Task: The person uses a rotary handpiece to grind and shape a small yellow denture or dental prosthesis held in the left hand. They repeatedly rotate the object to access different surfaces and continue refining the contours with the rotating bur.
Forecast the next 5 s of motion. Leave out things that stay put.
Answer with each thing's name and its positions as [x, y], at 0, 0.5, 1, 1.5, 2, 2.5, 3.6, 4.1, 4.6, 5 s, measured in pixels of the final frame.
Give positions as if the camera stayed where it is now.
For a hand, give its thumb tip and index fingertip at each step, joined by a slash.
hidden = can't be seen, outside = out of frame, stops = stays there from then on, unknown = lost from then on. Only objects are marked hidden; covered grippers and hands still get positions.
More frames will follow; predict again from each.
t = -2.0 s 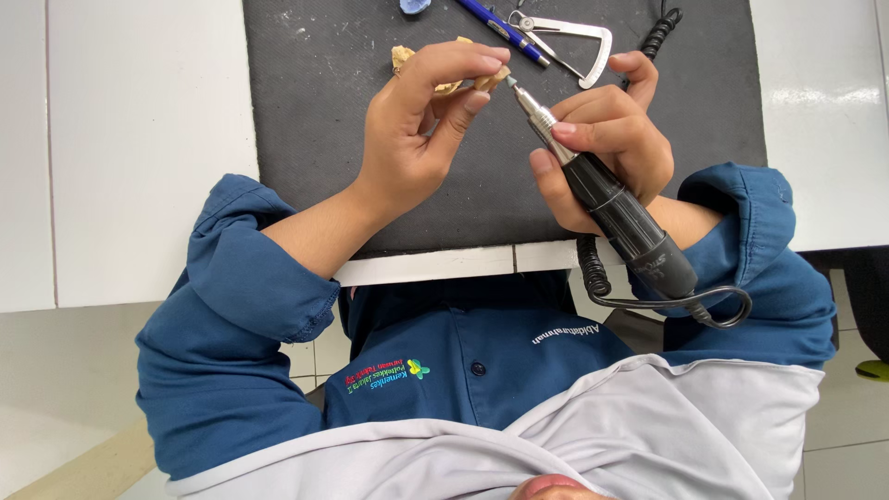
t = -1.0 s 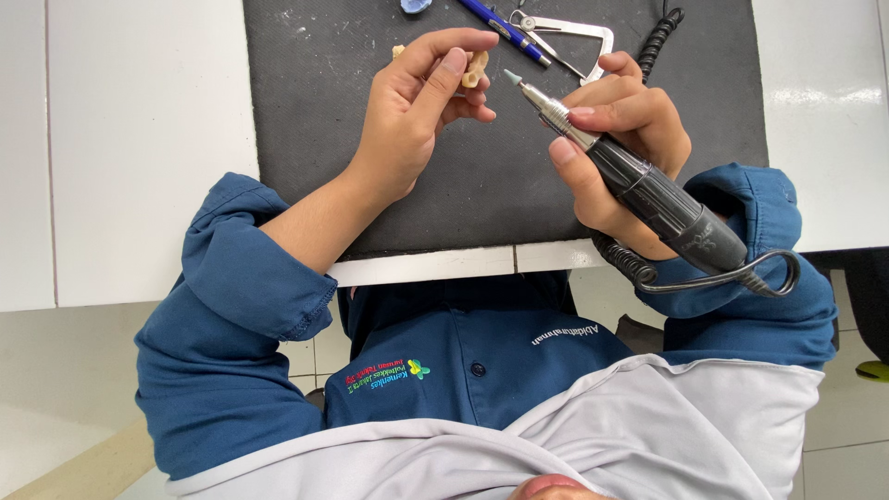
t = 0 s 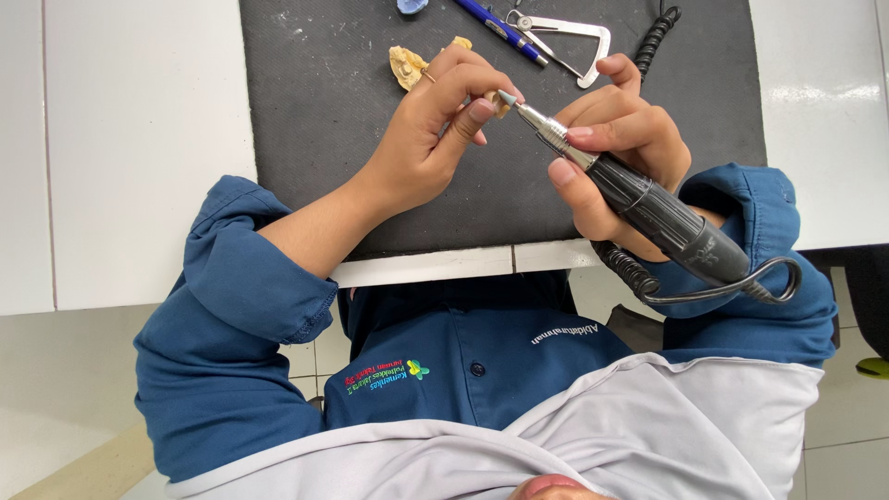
black and silver rotary handpiece: [642, 201] [644, 202] [641, 198] [642, 199] [644, 204] [633, 204] [637, 182] [659, 162] [650, 168] [624, 171]
small yellowish dental bridge: [496, 103] [479, 96] [487, 101] [491, 102] [489, 101] [487, 101] [468, 63] [475, 68] [482, 72] [476, 65]
left hand: [489, 109]/[514, 99] [473, 95]/[496, 108] [479, 102]/[498, 114] [484, 106]/[499, 122] [483, 104]/[500, 114] [483, 102]/[506, 106] [472, 72]/[478, 60] [488, 136]/[488, 123] [478, 83]/[488, 64] [469, 74]/[479, 47]
right hand: [561, 161]/[589, 135] [560, 160]/[588, 138] [553, 160]/[578, 136] [554, 159]/[580, 135] [562, 164]/[590, 142] [549, 169]/[576, 139] [559, 142]/[587, 108] [586, 112]/[611, 86] [571, 122]/[594, 83] [543, 140]/[562, 93]

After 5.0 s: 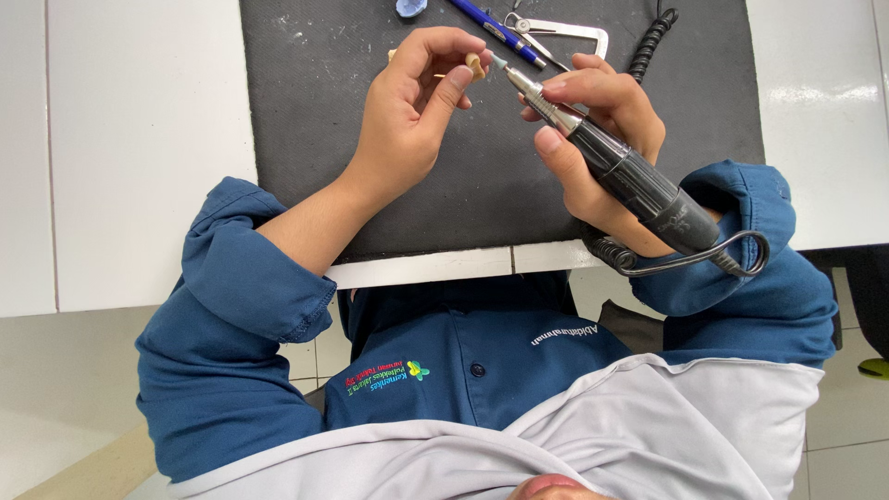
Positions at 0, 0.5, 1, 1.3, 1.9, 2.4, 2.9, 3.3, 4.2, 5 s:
small yellowish dental bridge: [474, 65] [477, 66] [479, 68] [478, 68] [479, 67] [480, 66] [479, 66] [483, 69] [474, 74] [461, 51]
left hand: [467, 74]/[477, 48] [470, 76]/[477, 50] [467, 74]/[483, 48] [468, 76]/[482, 47] [468, 75]/[482, 48] [470, 76]/[483, 50] [470, 76]/[480, 49] [478, 85]/[485, 61] [466, 75]/[474, 53] [455, 60]/[486, 41]
right hand: [541, 140]/[559, 92] [528, 146]/[542, 101] [530, 145]/[544, 102] [531, 144]/[546, 101] [532, 144]/[546, 102] [538, 138]/[557, 96] [531, 145]/[547, 103] [529, 144]/[545, 104] [538, 139]/[555, 100] [544, 135]/[564, 92]

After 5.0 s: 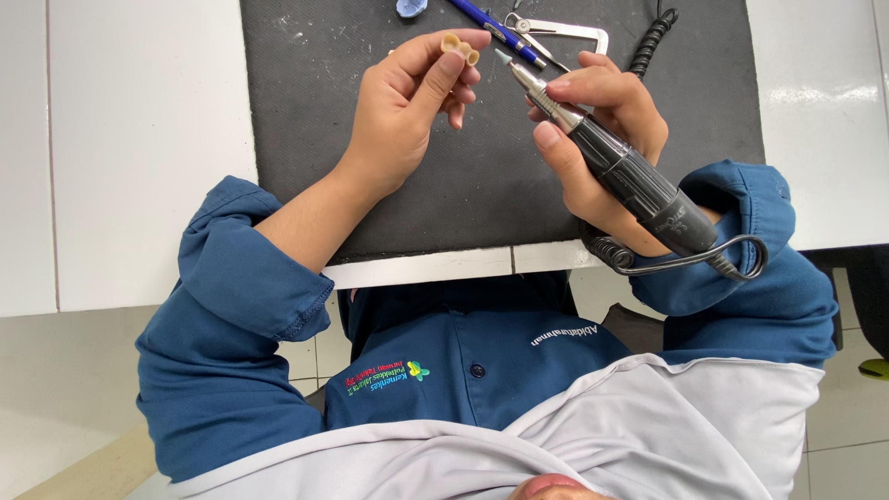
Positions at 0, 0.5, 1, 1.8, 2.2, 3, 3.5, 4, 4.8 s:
black and silver rotary handpiece: [620, 169] [616, 174] [616, 177] [628, 175] [624, 177] [619, 187] [616, 187] [617, 189] [623, 184]
small yellowish dental bridge: [460, 50] [463, 64] [474, 81] [475, 103] [477, 102] [478, 105] [479, 105] [477, 102] [473, 109]
left hand: [454, 59]/[485, 40] [455, 71]/[474, 87] [468, 80]/[474, 107] [472, 89]/[457, 132] stops
right hand: [543, 135]/[563, 91] [531, 150]/[543, 111] [529, 160]/[535, 124] [536, 165]/[539, 132] [535, 167]/[537, 132] [528, 170]/[536, 142] [528, 171]/[537, 143] [528, 170]/[536, 142] [535, 170]/[542, 143]

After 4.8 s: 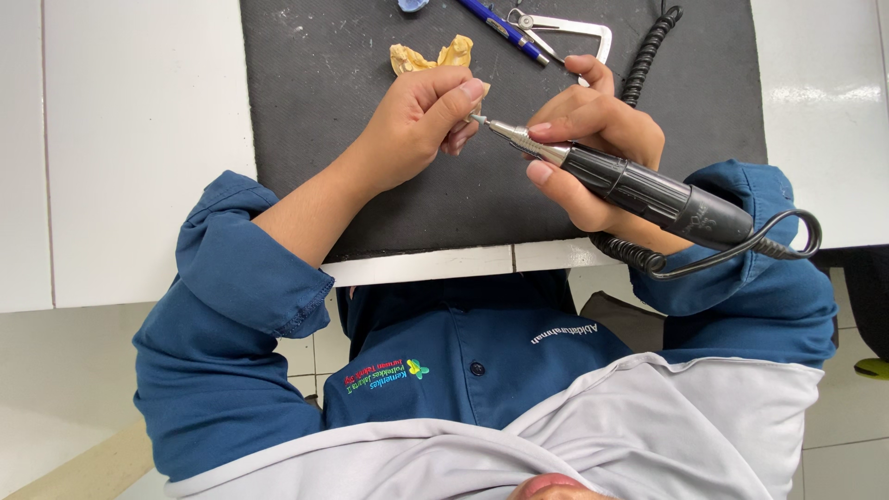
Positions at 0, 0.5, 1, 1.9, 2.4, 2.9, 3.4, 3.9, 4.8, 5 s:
black and silver rotary handpiece: [626, 183] [626, 185] [627, 185] [629, 183] [669, 152] [691, 117] [694, 114] [691, 120] [629, 185] [619, 188]
small yellowish dental bridge: [475, 107] [479, 107] [483, 97] [484, 95] [479, 87] [503, 129] [486, 139] [489, 91] [484, 79] [482, 80]
left hand: [476, 90]/[458, 127] [478, 91]/[464, 129] [477, 91]/[467, 129] [475, 94]/[468, 128] [472, 88]/[465, 121] [500, 137]/[474, 129] [487, 146]/[469, 118] [484, 103]/[496, 85] [481, 95]/[495, 67] [483, 96]/[497, 72]
right hand: [538, 168]/[545, 141] [538, 169]/[545, 142] [539, 167]/[549, 140] [542, 166]/[549, 138] [587, 135]/[592, 105] [621, 80]/[615, 65] [622, 79]/[615, 57] [617, 81]/[617, 57] [544, 152]/[564, 116] [537, 158]/[555, 121]

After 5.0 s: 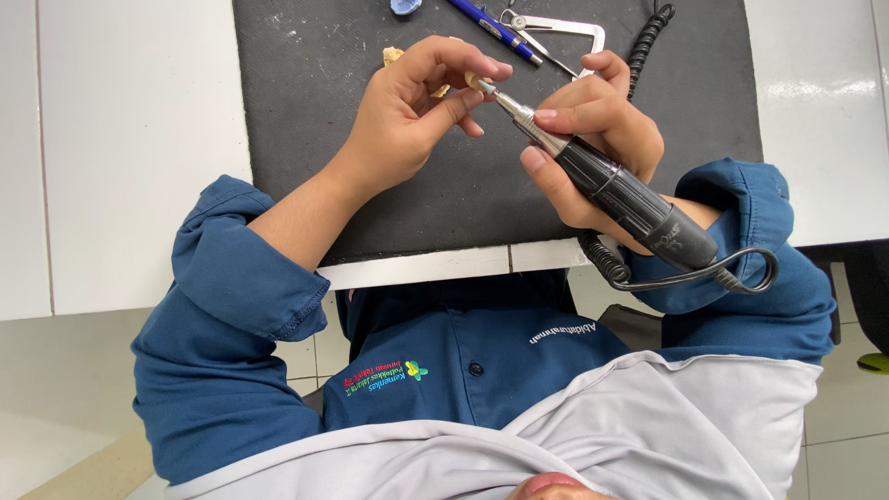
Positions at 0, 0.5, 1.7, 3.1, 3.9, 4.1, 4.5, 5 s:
black and silver rotary handpiece: [611, 186] [598, 194] [591, 197] [593, 198] [601, 192] stops
left hand: [475, 97]/[488, 73] [472, 98]/[487, 86] [471, 101]/[492, 90] [470, 99]/[497, 85] [480, 101]/[506, 59] [479, 105]/[510, 56] [479, 105]/[506, 50] [477, 102]/[495, 45]
right hand: [530, 158]/[547, 121] [520, 163]/[536, 129] [519, 164]/[534, 136] [520, 162]/[538, 134] [528, 160]/[544, 127] stops

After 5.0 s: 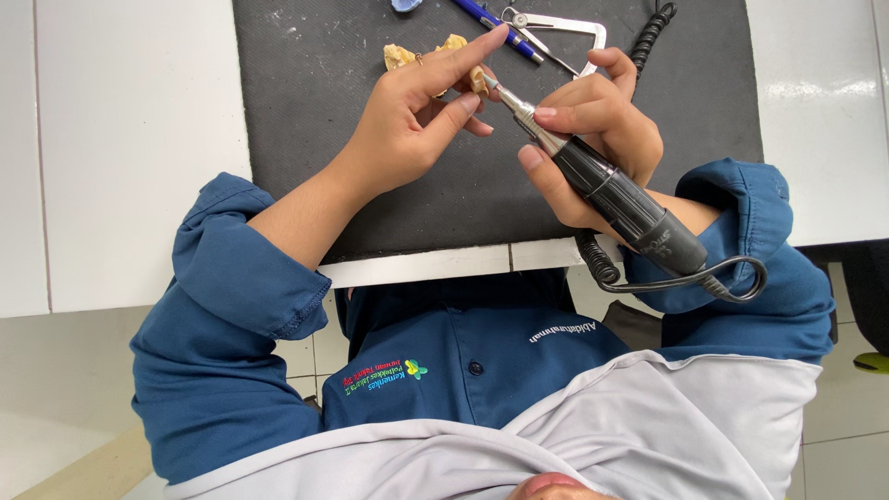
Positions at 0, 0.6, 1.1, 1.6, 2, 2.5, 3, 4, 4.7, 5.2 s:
black and silver rotary handpiece: [604, 186] [601, 182] [670, 124] [673, 120] [668, 117] [660, 115] stops
small yellowish dental bridge: [478, 81] [473, 83] [450, 39] [467, 141] hidden hidden hidden hidden hidden hidden
left hand: [477, 100]/[495, 43] [477, 100]/[502, 45] [457, 61]/[449, 19] [469, 157]/[469, 126] [405, 48]/[419, 24] [390, 60]/[398, 67] [387, 65]/[397, 72] [397, 72]/[401, 74] [393, 68]/[406, 66] [389, 60]/[391, 61]
right hand: [530, 153]/[545, 120] [523, 154]/[540, 116] [591, 76]/[600, 48] [597, 72]/[602, 52] [590, 72]/[590, 50] [577, 77]/[579, 55] [573, 76]/[574, 53] stops

